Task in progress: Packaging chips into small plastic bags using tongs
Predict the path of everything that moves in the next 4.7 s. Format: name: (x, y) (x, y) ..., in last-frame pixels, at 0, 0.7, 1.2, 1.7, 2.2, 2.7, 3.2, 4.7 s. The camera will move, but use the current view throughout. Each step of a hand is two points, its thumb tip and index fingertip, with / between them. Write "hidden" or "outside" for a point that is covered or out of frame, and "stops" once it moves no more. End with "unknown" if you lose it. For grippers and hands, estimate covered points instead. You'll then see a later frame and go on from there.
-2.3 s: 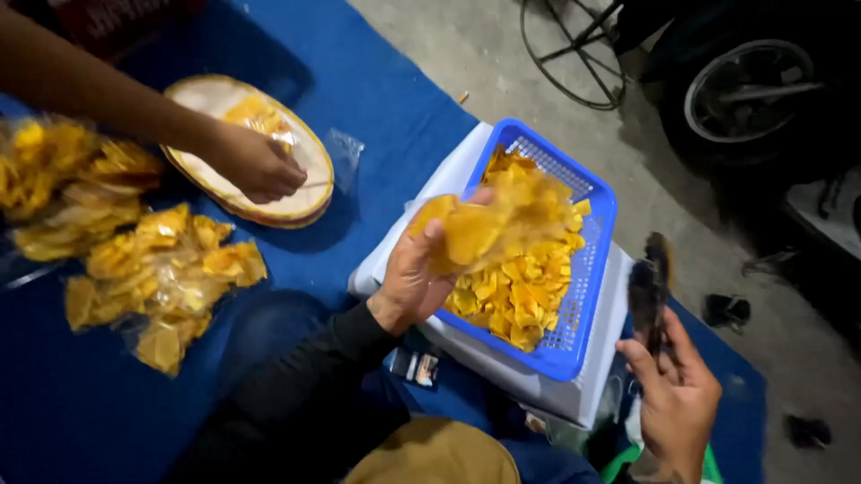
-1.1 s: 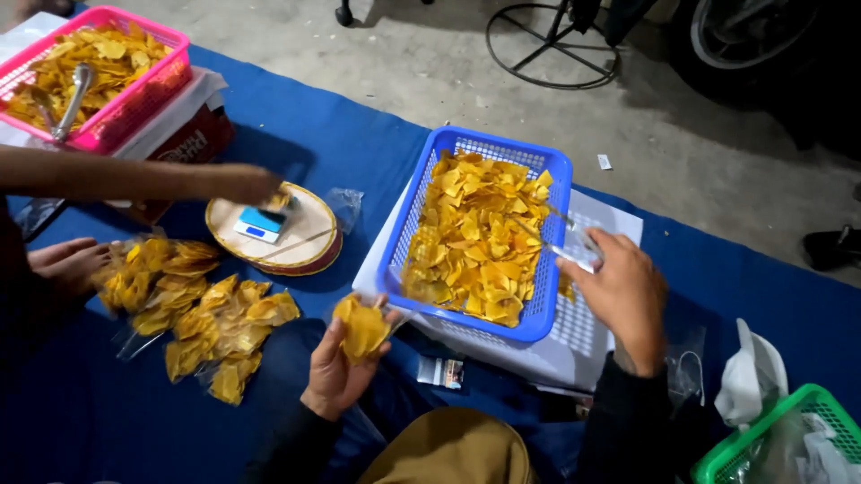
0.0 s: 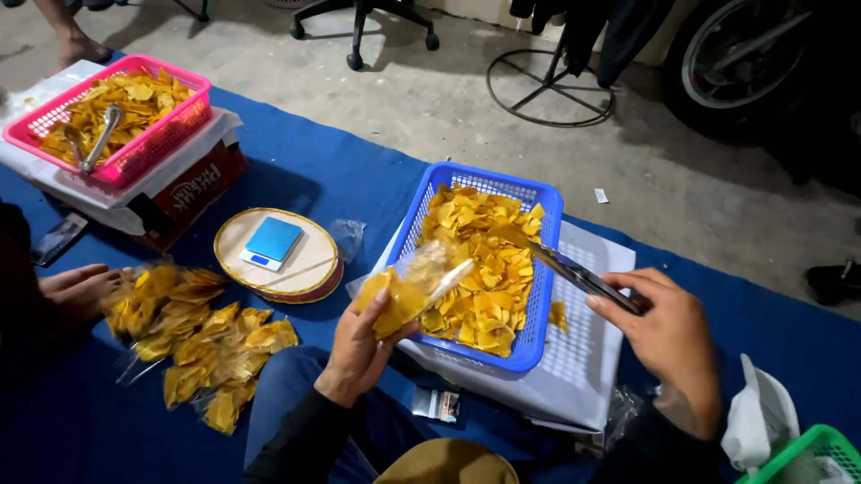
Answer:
clear plastic bag of chips: (408, 286) (436, 311) (455, 336) (376, 284) (386, 260) (390, 262) stops
metal tongs: (579, 276) (584, 317) (569, 325) (546, 304) (469, 294) (519, 278) (512, 292) (485, 324)
left hand: (382, 293)/(398, 283) (384, 304)/(411, 298) (401, 323)/(443, 312) (337, 290)/(360, 264) (343, 263)/(368, 247) (348, 269)/(367, 247) (349, 273)/(363, 246) (350, 278)/(365, 248)
right hand: (591, 306)/(603, 284) (587, 344)/(595, 306) (577, 361)/(580, 320) (557, 343)/(565, 295) (477, 322)/(483, 283) (520, 298)/(531, 279) (516, 318)/(527, 281) (498, 345)/(497, 308)

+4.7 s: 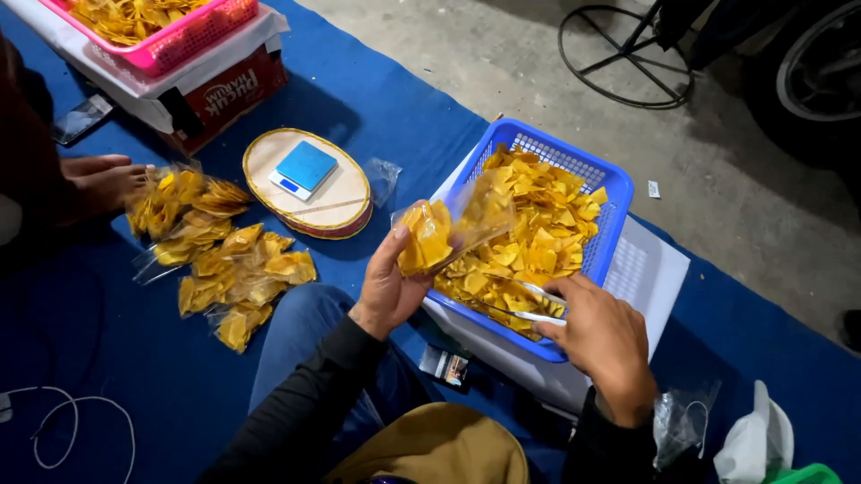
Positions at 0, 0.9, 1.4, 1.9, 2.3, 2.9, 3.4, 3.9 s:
clear plastic bag of chips: (449, 226) (451, 226) (451, 228) (454, 228) (462, 233) (471, 243) (475, 258) (477, 268)
metal tongs: (531, 304) (590, 273) (549, 243) (556, 241) (612, 265) (601, 293) (581, 294) (531, 280)
left hand: (404, 231)/(422, 201) (402, 230)/(422, 200) (403, 229)/(424, 199) (405, 228)/(426, 199) (419, 232)/(439, 208) (424, 224)/(452, 211) (436, 227)/(466, 220) (448, 231)/(480, 232)
right hand: (542, 329)/(547, 290) (576, 295)/(601, 260) (560, 277)/(574, 243) (564, 269)/(571, 245) (616, 299)/(631, 264) (610, 331)/(623, 288) (617, 330)/(618, 295) (568, 303)/(563, 278)

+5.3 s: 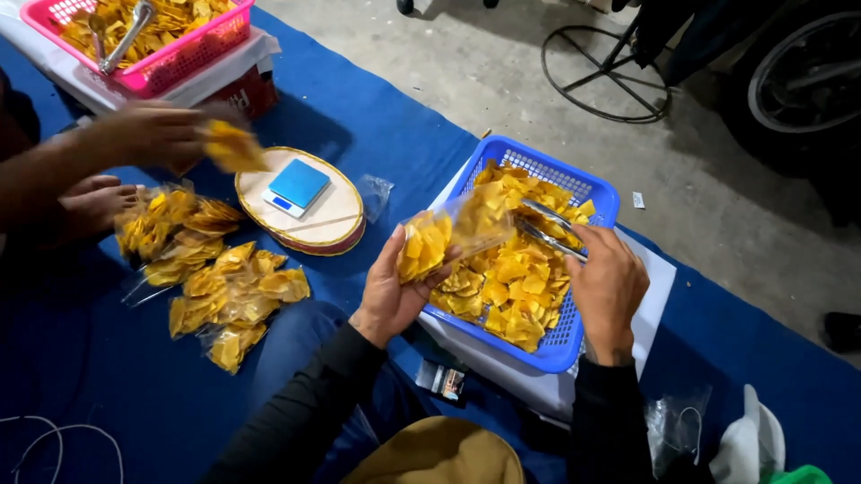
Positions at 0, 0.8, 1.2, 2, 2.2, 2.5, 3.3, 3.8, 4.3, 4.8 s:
metal tongs: (553, 229) (608, 269) (581, 285) (538, 272) (536, 296) (572, 284) (564, 265) (563, 221) (545, 281) (562, 209)
left hand: (396, 224)/(433, 219) (415, 236)/(442, 222) (400, 227)/(430, 222) (393, 231)/(429, 221) (393, 231)/(426, 221) (393, 230)/(426, 220) (393, 233)/(427, 220) (395, 235)/(424, 215) (388, 240)/(415, 217) (392, 240)/(417, 218)
right hand: (567, 260)/(573, 227) (617, 314)/(631, 275) (585, 308)/(597, 273) (544, 293)/(555, 266) (538, 325)/(547, 285) (574, 313)/(590, 270) (567, 289)/(581, 255) (562, 242)/(580, 206) (576, 306)/(566, 271) (572, 227)/(572, 202)

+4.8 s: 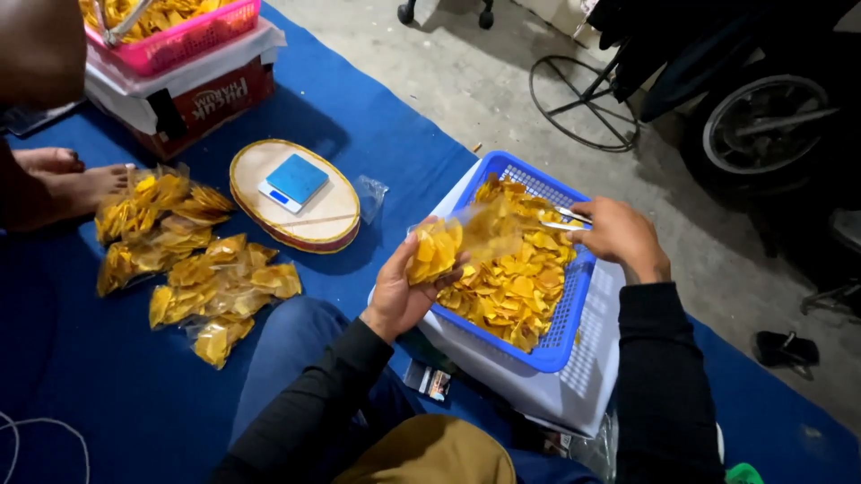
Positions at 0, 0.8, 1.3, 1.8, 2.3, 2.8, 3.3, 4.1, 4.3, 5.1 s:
clear plastic bag of chips: (460, 241) (467, 242) (466, 243) (467, 244) (476, 247) (479, 264) (486, 272) (488, 272) (489, 267) (491, 265)
metal tongs: (564, 219) (595, 236) (568, 270) (544, 258) (630, 293) (595, 289) (617, 294) (569, 280) (571, 277) (591, 259)
left hand: (411, 236)/(432, 217) (416, 235)/(438, 216) (417, 235)/(438, 218) (417, 235)/(440, 219) (430, 242)/(450, 225) (438, 243)/(465, 235) (441, 242)/(473, 239) (456, 258)/(478, 252) (450, 250)/(475, 252) (448, 246)/(472, 249)
right hand: (573, 236)/(572, 214) (610, 263)/(606, 239) (587, 303)/(585, 267) (569, 286)/(565, 259) (654, 332)/(660, 292) (636, 322)/(626, 289) (663, 323)/(647, 284) (612, 308)/(603, 277) (614, 314)/(604, 272) (656, 282)/(624, 246)

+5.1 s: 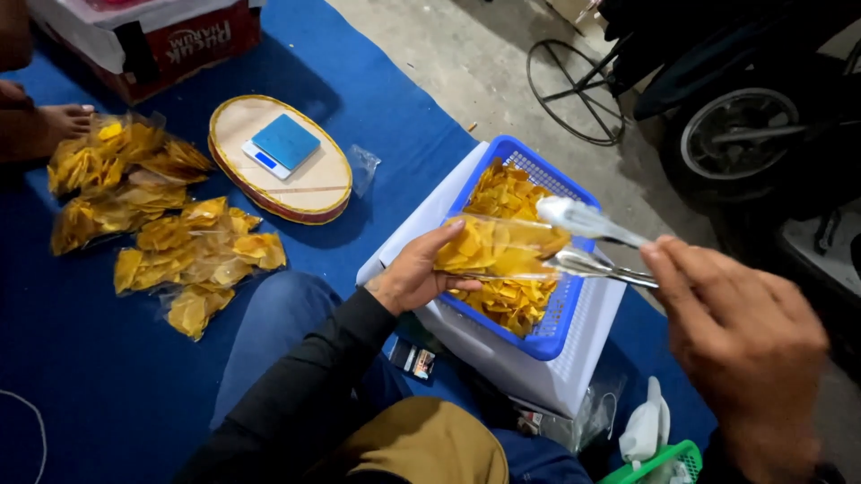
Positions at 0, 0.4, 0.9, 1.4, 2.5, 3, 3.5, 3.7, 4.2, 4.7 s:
clear plastic bag of chips: (498, 247) (499, 246) (484, 224) (472, 222) (489, 234) stops
metal tongs: (616, 250) (628, 247) (631, 274) (589, 258) (618, 264) (561, 257) (574, 252) (608, 275) (552, 253) (590, 250)
left hand: (458, 225)/(477, 231) (453, 226)/(474, 228) (441, 219)/(464, 215) (424, 216)/(459, 205) (450, 227)/(463, 208) (445, 221)/(456, 205) (447, 222)/(460, 205) (448, 222)/(461, 207) (444, 223)/(458, 207) (447, 227)/(465, 208)
right hand: (678, 277)/(653, 240) (684, 274)/(675, 243) (657, 315)/(670, 259) (614, 292)/(626, 255) (634, 298)/(639, 272) (581, 287)/(582, 253) (591, 282)/(592, 255) (614, 299)/(620, 273) (584, 264)/(570, 248) (616, 279)/(618, 251)

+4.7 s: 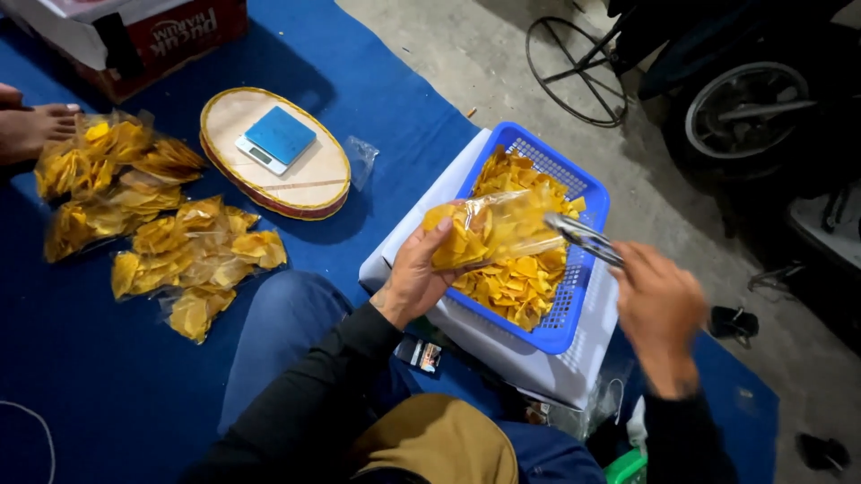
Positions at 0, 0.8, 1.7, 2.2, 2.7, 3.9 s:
clear plastic bag of chips: (491, 229) (488, 255) (473, 217) (466, 219) (480, 216) (395, 237)
metal tongs: (592, 242) (583, 274) (571, 250) (549, 209) (610, 249) (674, 298)
left hand: (446, 223)/(464, 202) (455, 223)/(481, 219) (429, 212)/(443, 190) (424, 215)/(438, 196) (433, 217)/(452, 197) (357, 232)/(388, 220)
right hand: (619, 271)/(621, 243) (636, 301)/(629, 281) (593, 285)/(601, 252) (564, 234)/(568, 209) (624, 281)/(635, 251) (649, 322)/(696, 299)

